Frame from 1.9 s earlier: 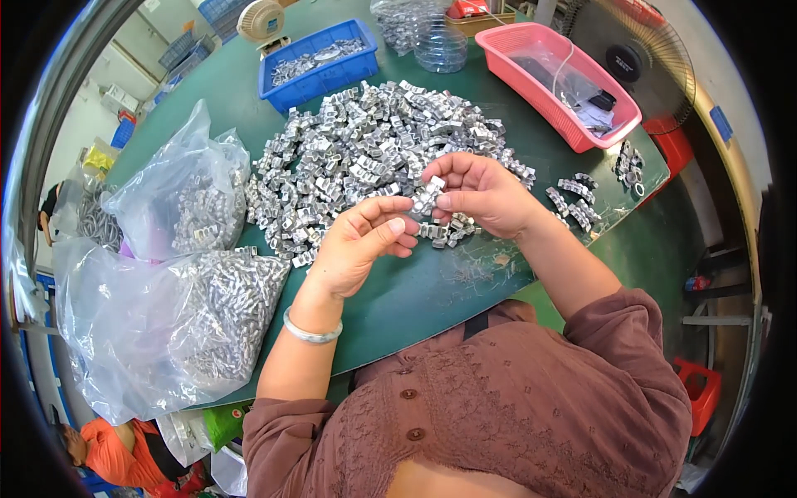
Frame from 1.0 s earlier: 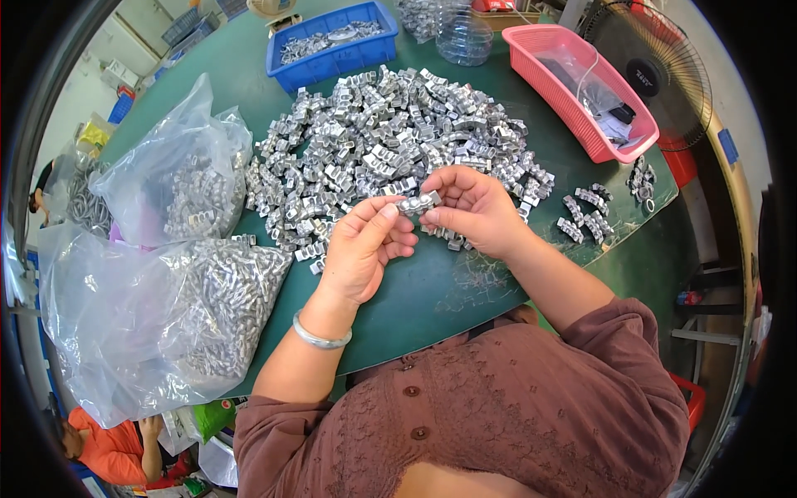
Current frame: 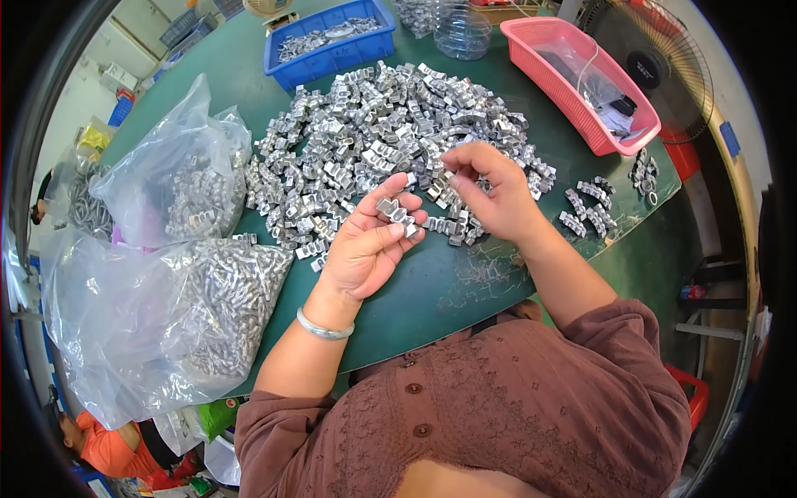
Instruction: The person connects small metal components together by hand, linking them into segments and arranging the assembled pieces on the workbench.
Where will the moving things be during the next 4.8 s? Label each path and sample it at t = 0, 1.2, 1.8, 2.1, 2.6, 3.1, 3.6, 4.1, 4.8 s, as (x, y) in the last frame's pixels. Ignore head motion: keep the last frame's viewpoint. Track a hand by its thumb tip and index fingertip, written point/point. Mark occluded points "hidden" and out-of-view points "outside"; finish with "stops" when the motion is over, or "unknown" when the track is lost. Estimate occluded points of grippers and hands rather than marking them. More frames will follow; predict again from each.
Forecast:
bunch of silver metal link pieces: (397, 215) (391, 225) (388, 232) (387, 231) (387, 230) (389, 234) (390, 229) (391, 226) (376, 232)
left hand: (401, 229)/(402, 179) (392, 211)/(399, 190) (398, 211)/(398, 195) (397, 211)/(396, 194) (396, 213)/(396, 191) (393, 212)/(400, 193) (392, 212)/(390, 182) (390, 212)/(389, 176) (384, 202)/(386, 190)
right hand: (459, 180)/(449, 162) (443, 173)/(443, 160) (435, 197)/(431, 184) (438, 196)/(429, 173) (438, 199)/(430, 179) (438, 198)/(430, 181) (440, 206)/(430, 190) (444, 176)/(440, 166) (428, 149)/(420, 154)

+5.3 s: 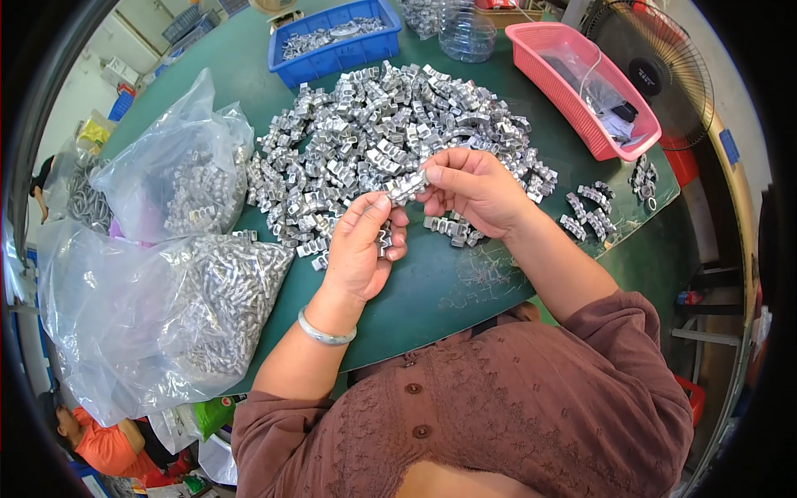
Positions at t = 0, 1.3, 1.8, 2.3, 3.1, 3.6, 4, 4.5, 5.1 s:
bunch of silver metal link pieces: (382, 237) (371, 223) (378, 227) (381, 234) (381, 231) (366, 219) (358, 223) (375, 230) (381, 235)
silver metal link segment: hidden hidden (400, 167) (402, 183) (391, 195) (369, 195) hidden hidden hidden
left hand: (382, 199)/(387, 197) (374, 202)/(371, 186) (379, 202)/(379, 181) (377, 198)/(382, 194) (375, 200)/(373, 178) (352, 193)/(362, 175) (361, 203)/(352, 182) (372, 194)/(376, 190) (375, 197)/(384, 201)
right hand: (434, 169)/(425, 173) (408, 169)/(403, 157) (421, 153)/(410, 156) (426, 166)/(413, 170) (422, 202)/(408, 179) (431, 171)/(419, 157) (403, 177)/(399, 164) (417, 163)/(408, 167) (420, 166)/(406, 171)

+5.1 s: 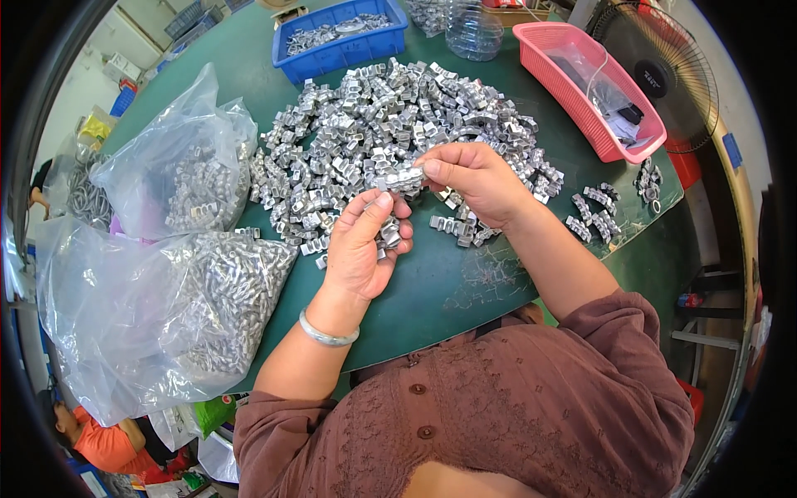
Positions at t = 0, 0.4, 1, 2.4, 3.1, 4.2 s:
bunch of silver metal link pieces: (387, 234) (383, 228) (379, 228) (367, 224) (377, 231) (377, 230)
silver metal link segment: (402, 179) (399, 188) (384, 190) hidden hidden hidden
left hand: (382, 195)/(391, 200) (388, 198)/(381, 187) (368, 190)/(379, 176) (367, 192)/(362, 184) (377, 196)/(379, 188) (374, 194)/(376, 187)
right hand: (427, 165)/(414, 169) (425, 185)/(412, 173) (424, 187)/(410, 162) (429, 183)/(420, 178) (426, 180)/(405, 177) (425, 194)/(411, 186)

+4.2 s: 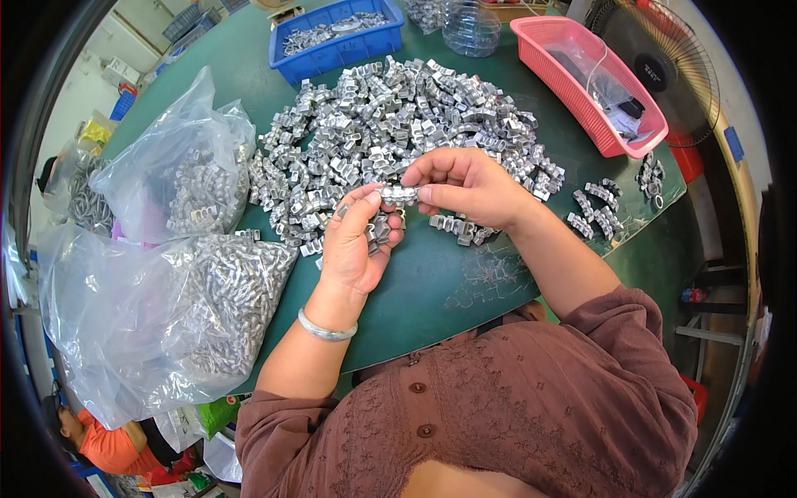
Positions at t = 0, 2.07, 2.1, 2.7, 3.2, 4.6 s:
silver metal link segment: (398, 195) (406, 204) stops
right hand: (424, 193)/(409, 185) (422, 195)/(412, 193) (423, 195)/(412, 193) (421, 209)/(414, 204) stops

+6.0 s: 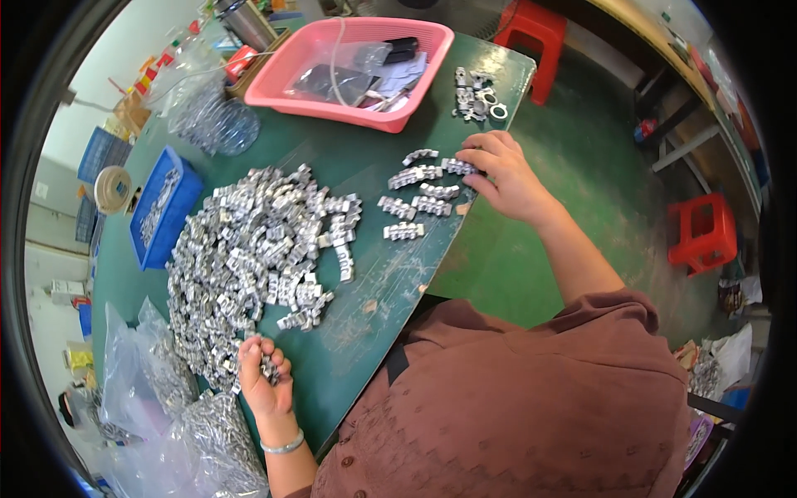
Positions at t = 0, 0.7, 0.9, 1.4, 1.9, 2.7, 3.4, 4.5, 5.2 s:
bunch of silver metal link pieces: (268, 369) (258, 362) (257, 362) (253, 368) (266, 391) (272, 361) (270, 366) (262, 361) (266, 359)
silver metal link segment: hidden hidden hidden hidden hidden (282, 335) (268, 335) (262, 344) hidden
left hand: (252, 347)/(253, 339) (238, 341)/(240, 333) (238, 340)/(240, 332) (234, 359)/(238, 344) (253, 382)/(248, 365) (264, 339)/(265, 333) (255, 345)/(257, 343) (246, 352)/(240, 334) (260, 354)/(249, 332)
right hand: (472, 178)/(465, 158) (470, 181)/(475, 165) (469, 181)/(475, 165) (479, 177)/(476, 156) (358, 273)/(344, 264) (259, 326)/(271, 330) (271, 318)/(264, 316) (337, 309)/(316, 299) (351, 304)/(336, 292)

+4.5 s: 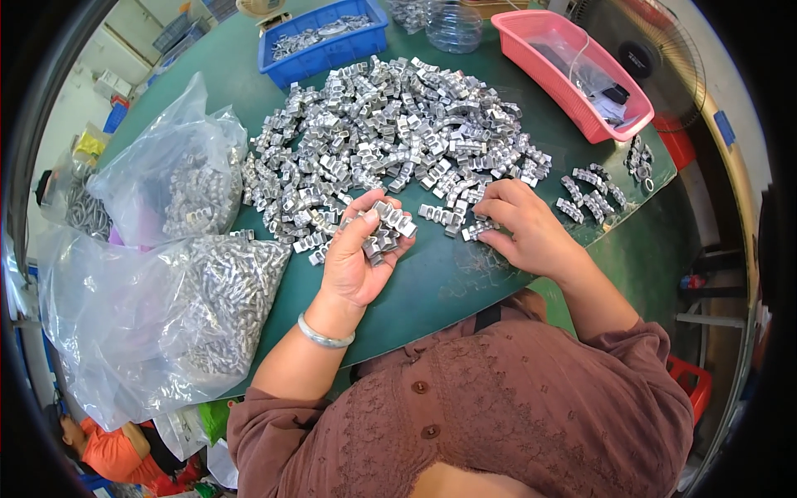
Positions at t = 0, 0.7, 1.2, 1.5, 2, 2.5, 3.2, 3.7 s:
bunch of silver metal link pieces: (380, 237) (386, 237) (401, 256) (417, 271) (421, 272) (415, 255) (412, 261) (417, 265)
silver metal link segment: (478, 229) (479, 232) (464, 230) (453, 235) (441, 244) hidden hidden hidden
silver metal link segment: hidden (484, 197) (484, 197) (484, 197) (484, 197) (484, 197) (476, 206) (459, 220)
left hand: (371, 215)/(374, 195) (387, 227)/(385, 199) (409, 231)/(413, 221) (428, 241)/(435, 243) (432, 241)/(443, 235) (414, 237)/(419, 227) (416, 243)/(425, 217) (422, 246)/(429, 220)
right hand: (490, 236)/(484, 214) (498, 240)/(499, 221) (478, 240)/(485, 222) (471, 246)/(471, 230) (460, 260)/(452, 250) (508, 212)/(509, 195) (490, 224)/(490, 207) (470, 236)/(470, 220)

